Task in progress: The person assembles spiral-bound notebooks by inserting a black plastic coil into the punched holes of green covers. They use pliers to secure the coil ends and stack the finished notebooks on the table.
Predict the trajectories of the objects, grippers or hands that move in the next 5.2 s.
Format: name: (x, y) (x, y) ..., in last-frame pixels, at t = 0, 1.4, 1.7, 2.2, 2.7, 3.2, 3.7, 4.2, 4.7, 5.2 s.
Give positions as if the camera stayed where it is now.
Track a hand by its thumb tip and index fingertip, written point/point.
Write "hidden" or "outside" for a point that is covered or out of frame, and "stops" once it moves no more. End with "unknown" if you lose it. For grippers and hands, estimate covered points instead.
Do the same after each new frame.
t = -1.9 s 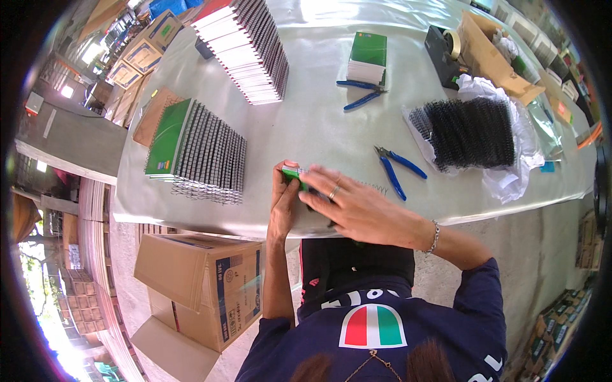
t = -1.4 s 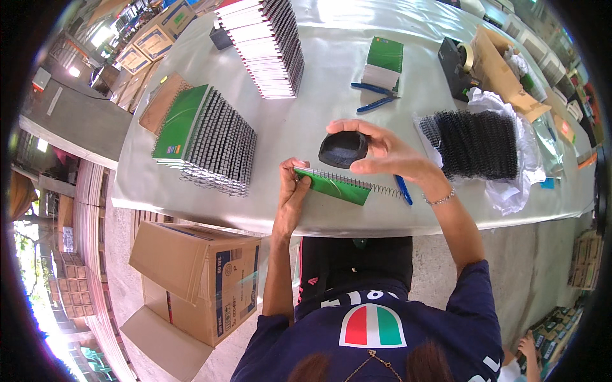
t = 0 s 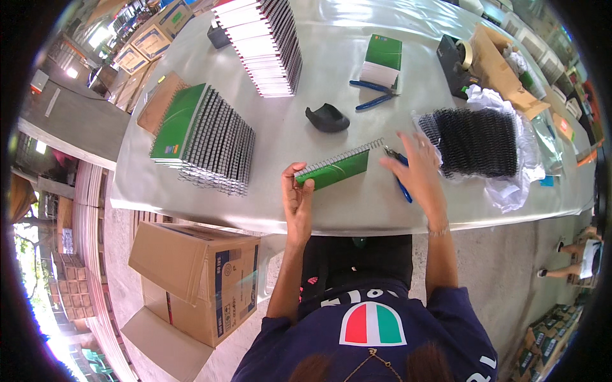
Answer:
green spiral notebook: (334, 169) (344, 172) (342, 170) (332, 168) (142, 83) (155, 122) (176, 131) (181, 114) stops
green notebook: (384, 52) (384, 52) (384, 52) (384, 52) (384, 52) (384, 52) (384, 52) (384, 52) (385, 51) (394, 145)
blue-handled cutting pliers: (399, 168) (325, 209) (324, 208) (351, 209) (399, 158) (400, 158) (400, 157) (407, 157) stops
left hand: (311, 180)/(302, 165) (313, 186)/(315, 172) (309, 189)/(313, 173) (308, 185)/(303, 172) (107, 109)/(111, 100) (172, 68)/(197, 64) (208, 83)/(227, 86) (202, 85)/(218, 84) (271, 52)/(286, 44) (363, 137)/(370, 130)
right hand: (384, 159)/(398, 131) (327, 220)/(328, 191) (326, 220)/(326, 193) (351, 208)/(345, 194) (397, 163)/(399, 147) (399, 163)/(400, 147) (400, 151)/(400, 138) (391, 65)/(405, 68) (381, 58)/(389, 62) (393, 146)/(390, 130)

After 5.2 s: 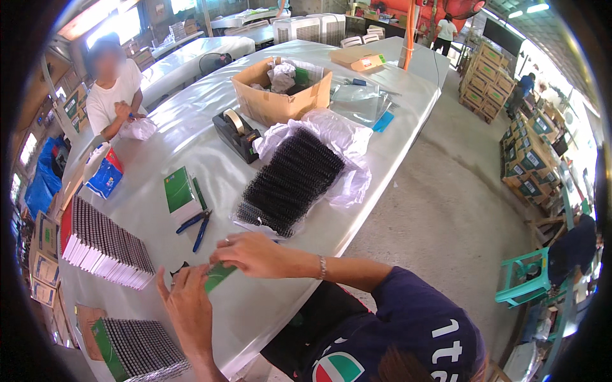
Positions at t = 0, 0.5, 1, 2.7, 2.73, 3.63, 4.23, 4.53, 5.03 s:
green notebook: (216, 275) (225, 299) (224, 304) (217, 301) (217, 300) (221, 296) (218, 298) (213, 313) (212, 318)
black curved plastic tool: (179, 273) (179, 273) (179, 273) (179, 273) (179, 273) (179, 273) (179, 273) (179, 273) (199, 286)
black spiral coil: hidden hidden hidden (240, 274) (241, 274) (268, 265) (247, 285) (264, 295) (247, 296)
left hand: (202, 282)/(202, 272) (212, 308)/(210, 299) (240, 292)/(215, 296) (238, 289)/(226, 287) (238, 289)/(226, 286) (230, 291)/(221, 287) (231, 289)/(218, 276) (232, 307)/(221, 299) (223, 311)/(196, 311)
right hand: (228, 262)/(215, 256) (314, 172)/(312, 161) (307, 188)/(307, 171) (244, 274)/(235, 269) (245, 275)/(237, 270) (237, 287)/(234, 281) (234, 285)/(235, 279) (228, 286)/(216, 274) (219, 306)/(212, 285)

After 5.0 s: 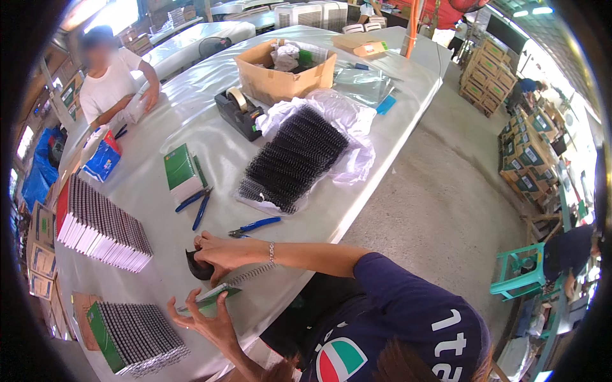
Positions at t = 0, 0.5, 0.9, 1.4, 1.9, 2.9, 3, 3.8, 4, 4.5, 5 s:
green notebook: (212, 298) (213, 302) (212, 303) (211, 305) (212, 309) (215, 306) (215, 312) (225, 302) stops
black curved plastic tool: (199, 265) (224, 263) (224, 275) (239, 280) (242, 286) (250, 282) (250, 293) (230, 290) (235, 310) (229, 301) (226, 283)
black spiral coil: (249, 275) (258, 279) (261, 278) (259, 290) (265, 295) (245, 308) (270, 309) (273, 288) (257, 292) (224, 299) (247, 296)
left hand: (223, 292)/(195, 291) (223, 296)/(186, 292) (225, 295)/(190, 295) (224, 296)/(188, 294) (237, 301)/(198, 301) (233, 300)/(199, 297) (234, 301)/(199, 295) (245, 297)/(218, 297) (244, 296)/(219, 297) (243, 297)/(211, 294) (258, 296)/(201, 290)
right hand: (219, 286)/(212, 264) (235, 274)/(236, 258) (231, 287)/(219, 274) (237, 283)/(217, 277) (247, 290)/(221, 288) (259, 310)/(235, 299) (257, 310)/(233, 298) (261, 307)/(233, 298) (267, 323)/(235, 315) (245, 311)/(219, 297) (234, 299)/(218, 288)

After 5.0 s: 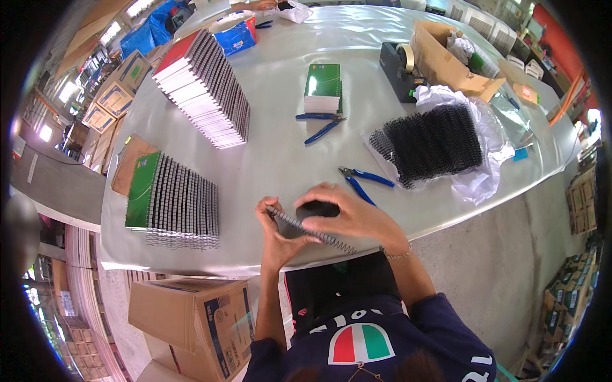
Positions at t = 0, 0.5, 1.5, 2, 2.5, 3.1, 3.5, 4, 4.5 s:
green notebook: (292, 227) (296, 226) (294, 204) (303, 208) (302, 203) (106, 201) (127, 198) stops
black curved plastic tool: (318, 211) (303, 201) (296, 189) stops
blue-handled cutting pliers: (360, 180) (360, 180) (362, 189) (285, 244) (291, 253) (353, 183) (354, 190) stops
black spiral coil: (313, 232) (307, 224) (298, 190) (306, 199) (303, 192) (87, 188) (146, 193) stops
left hand: (321, 239)/(273, 201) (320, 236)/(272, 189) (279, 208)/(276, 197) (282, 218)/(284, 204) (279, 224)/(279, 208) (101, 200)/(103, 196) (120, 203)/(125, 202) (125, 209)/(126, 204) (180, 209)/(172, 205)
right hand: (308, 229)/(298, 210) (299, 209)/(296, 193) (352, 200)/(361, 175) (294, 249)/(288, 226) (301, 233)/(290, 232) (355, 184)/(354, 170) (350, 158)/(348, 147) (337, 94)/(351, 85) (348, 87)/(353, 84)

